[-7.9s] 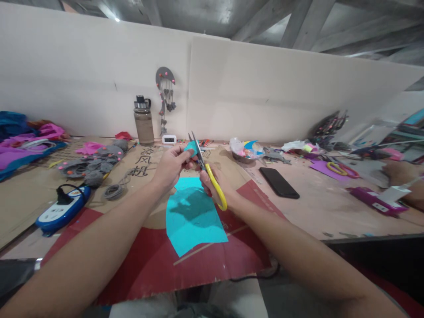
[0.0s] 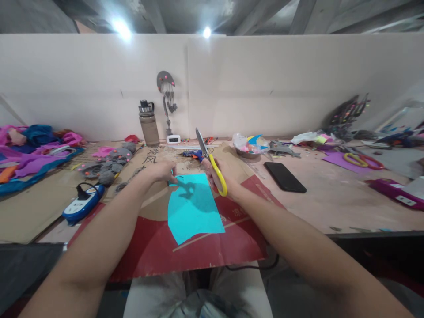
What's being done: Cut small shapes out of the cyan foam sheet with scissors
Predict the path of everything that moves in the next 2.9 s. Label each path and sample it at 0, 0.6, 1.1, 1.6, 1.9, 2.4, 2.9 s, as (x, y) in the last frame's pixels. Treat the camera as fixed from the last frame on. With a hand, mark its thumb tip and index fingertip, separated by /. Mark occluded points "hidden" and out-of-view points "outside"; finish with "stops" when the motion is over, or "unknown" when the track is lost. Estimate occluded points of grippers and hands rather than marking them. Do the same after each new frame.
small cyan foam cutout: (174, 177) (173, 173) (173, 173) (173, 172) (174, 162) (190, 125) (188, 129)
cyan foam scrap with hole: hidden (227, 261) (247, 294) (247, 294) (247, 294) hidden hidden
left hand: (175, 184)/(175, 179) (200, 245)/(217, 239) (184, 168)/(182, 168) (173, 176)/(170, 172) (177, 168)/(173, 166) (196, 129)/(188, 136) (194, 135)/(189, 136)
right hand: (201, 158)/(206, 168) (203, 155)/(210, 166) (203, 154)/(208, 163) (200, 159)/(204, 166) (201, 160)/(200, 160) stops

